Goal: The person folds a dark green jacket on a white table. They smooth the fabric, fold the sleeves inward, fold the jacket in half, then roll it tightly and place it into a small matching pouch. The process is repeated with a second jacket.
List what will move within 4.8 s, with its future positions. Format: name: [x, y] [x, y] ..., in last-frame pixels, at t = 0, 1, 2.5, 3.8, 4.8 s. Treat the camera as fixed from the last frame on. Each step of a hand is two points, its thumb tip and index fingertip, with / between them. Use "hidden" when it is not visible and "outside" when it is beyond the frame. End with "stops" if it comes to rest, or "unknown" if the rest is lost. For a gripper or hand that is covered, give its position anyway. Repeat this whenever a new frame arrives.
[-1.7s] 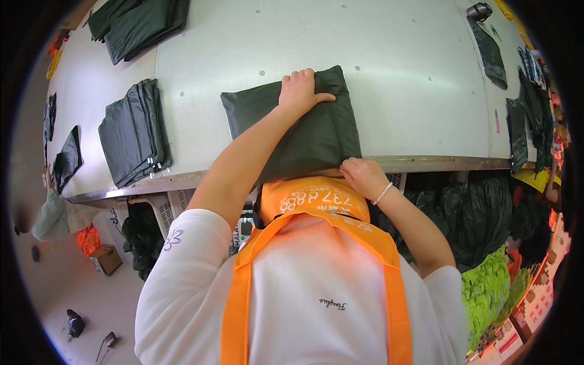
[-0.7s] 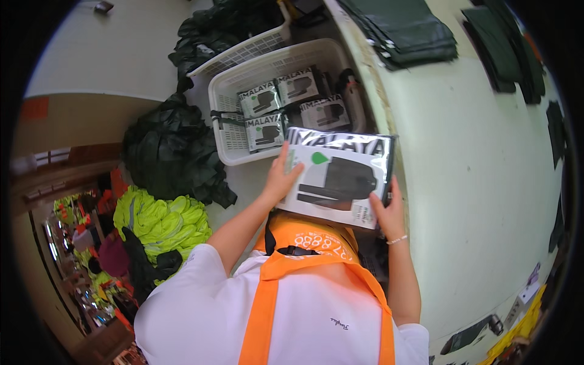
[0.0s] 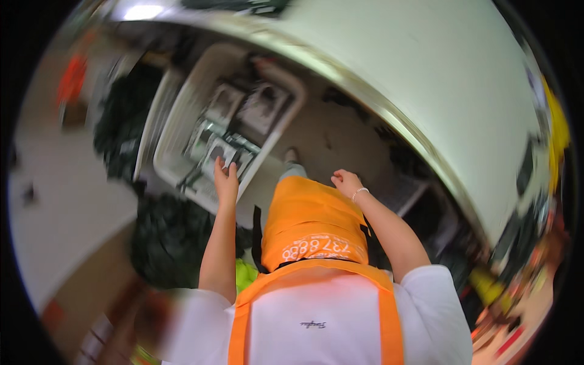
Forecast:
dark green pouch with printed label: [224, 157] hidden hidden hidden [213, 158]
dark green jacket: hidden [368, 224] [439, 241] [521, 245] [447, 290]
left hand: [233, 165]/[219, 158] [451, 190]/[459, 168] [469, 250]/[470, 251] [471, 214]/[475, 194] [404, 255]/[412, 220]
right hand: [332, 178]/[336, 174] [387, 219]/[386, 219] [456, 293]/[460, 279] [486, 299]/[496, 299] unknown

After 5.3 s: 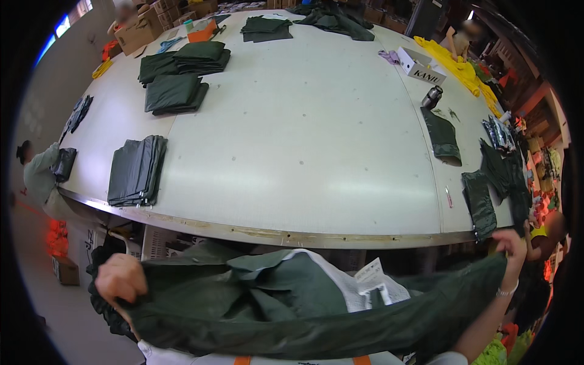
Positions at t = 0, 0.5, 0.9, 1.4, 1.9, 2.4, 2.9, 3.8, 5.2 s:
dark green jacket: [306, 306] [329, 174] [322, 194] [322, 192] [305, 179] [306, 183] [314, 179] [324, 180] [320, 178]
left hand: [143, 304]/[133, 292] [258, 110]/[250, 120] [265, 136]/[258, 143] [303, 157]/[300, 166] [343, 171]/[346, 179] [309, 187]/[306, 185] [326, 175]/[327, 179] [277, 155]/[277, 146] [315, 183]/[313, 171]
right hand: [492, 248]/[497, 235] [384, 137]/[389, 145] [376, 139]/[380, 132] [366, 186]/[361, 188] [358, 160]/[360, 158] [378, 169]/[383, 169] [325, 200]/[321, 204] [389, 175]/[390, 168] [354, 176]/[356, 165]

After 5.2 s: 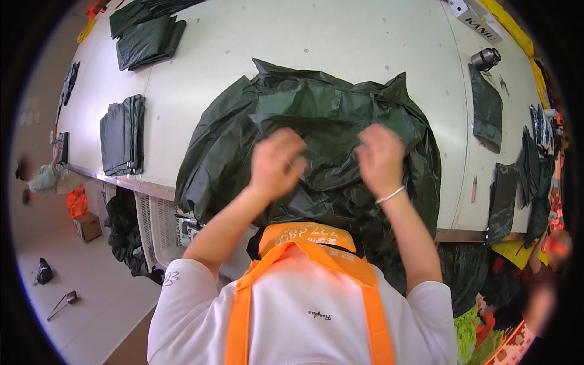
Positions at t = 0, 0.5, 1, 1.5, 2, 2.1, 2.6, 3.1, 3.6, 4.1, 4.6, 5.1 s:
left hand: [302, 162]/[301, 146] [263, 123]/[261, 108] [333, 179]/[338, 152] [256, 119]/[252, 118] [338, 144]/[343, 131] [335, 145]/[340, 133] [337, 141]/[334, 130] [324, 158]/[325, 152] [324, 159]/[330, 150] [327, 157]/[330, 150] [328, 147]/[333, 136] [326, 130]/[331, 119]
right hand: [360, 151]/[365, 137] [314, 206]/[306, 183] [422, 129]/[421, 128] [389, 146]/[395, 142] [329, 170]/[332, 150] [330, 186]/[335, 160] [341, 146]/[347, 153] [331, 165]/[334, 157] [352, 111]/[357, 108] [344, 111]/[339, 100] [338, 134]/[341, 132] [339, 119]/[340, 116]

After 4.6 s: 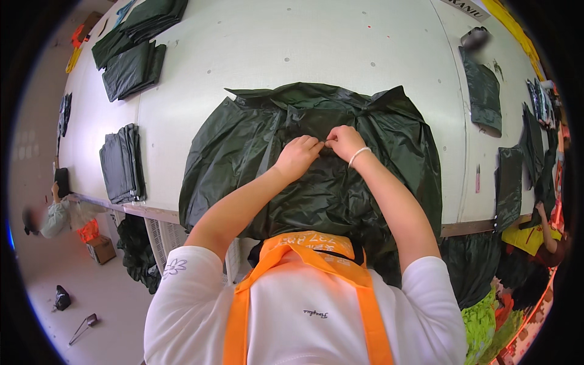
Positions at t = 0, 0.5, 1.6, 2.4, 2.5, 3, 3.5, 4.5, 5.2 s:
dark green jacket: [312, 166] [311, 167] [314, 163] [320, 160] [322, 160] [322, 159] [325, 161] [318, 169] [310, 173]
pink thread snips: [477, 179] [477, 179] [477, 179] [477, 179] [477, 179] [477, 179] [477, 179] [475, 171] [276, 109]
left hand: [319, 158]/[323, 146] [315, 140]/[319, 128] [304, 81]/[311, 75] [357, 114]/[355, 94] [361, 111]/[357, 100] [374, 98]/[363, 100] [355, 92]/[352, 95] [249, 120]/[235, 126] [243, 119]/[241, 117]
right hand: [328, 143]/[331, 139] [327, 127]/[328, 123] [326, 109]/[329, 106] [368, 100]/[366, 87] [376, 100]/[374, 90] [375, 97]/[374, 93] [375, 94]/[374, 93] [475, 177]/[481, 179] [308, 111]/[315, 103]

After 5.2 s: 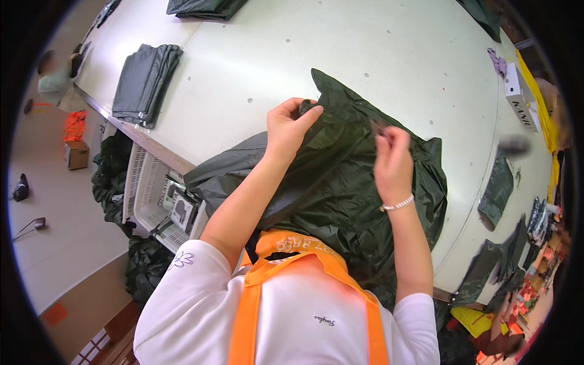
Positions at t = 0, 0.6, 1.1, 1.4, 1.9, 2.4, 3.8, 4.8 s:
dark green jacket: [338, 187] [325, 188] [332, 189] [353, 182] [364, 187] [377, 186] [382, 186] [392, 187]
pink thread snips: [380, 130] [309, 114] [331, 114] [444, 150] [456, 170] [461, 167] [472, 172] [467, 176]
left hand: [319, 109]/[316, 106] [329, 117]/[321, 113] [327, 115]/[320, 110] [303, 95]/[284, 72] [427, 155]/[424, 128] [439, 150]/[435, 153] [446, 151]/[440, 156] [451, 148]/[449, 155]
right hand: [380, 139]/[388, 134] [344, 122]/[358, 118] [346, 120]/[358, 115] [430, 157]/[434, 160] [441, 166]/[440, 165] [442, 161]/[445, 160] [453, 166]/[449, 165] [455, 177]/[454, 178]

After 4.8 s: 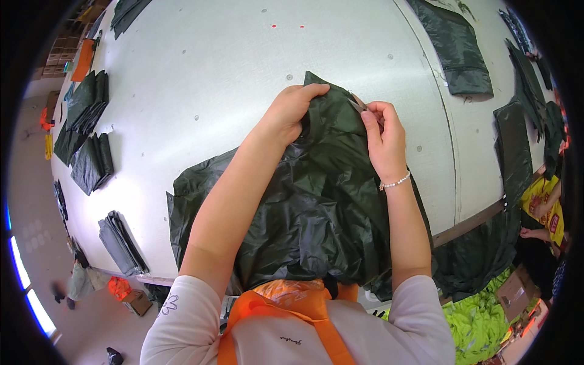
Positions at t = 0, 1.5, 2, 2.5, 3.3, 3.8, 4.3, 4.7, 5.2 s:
dark green jacket: [301, 196] [300, 195] [302, 195] [299, 207] [296, 212] [295, 212] [294, 205] stops
pink thread snips: [363, 106] [366, 95] [369, 94] [368, 87] [341, 140] [337, 139] [343, 110] [345, 113] [349, 113]
left hand: [323, 87]/[332, 94] [334, 97]/[333, 103] [340, 111]/[334, 106] [322, 132]/[320, 127] [314, 143]/[304, 141] [317, 144]/[302, 141] [319, 115]/[319, 117] [316, 100]/[322, 95] [318, 99]/[322, 89]
right hand: [363, 112]/[368, 110] [355, 96]/[353, 101] [352, 100]/[352, 106] [360, 104]/[351, 114] [351, 141]/[352, 146] [344, 142]/[348, 144] [336, 115]/[343, 111] [335, 115]/[340, 109] [344, 114]/[348, 108]

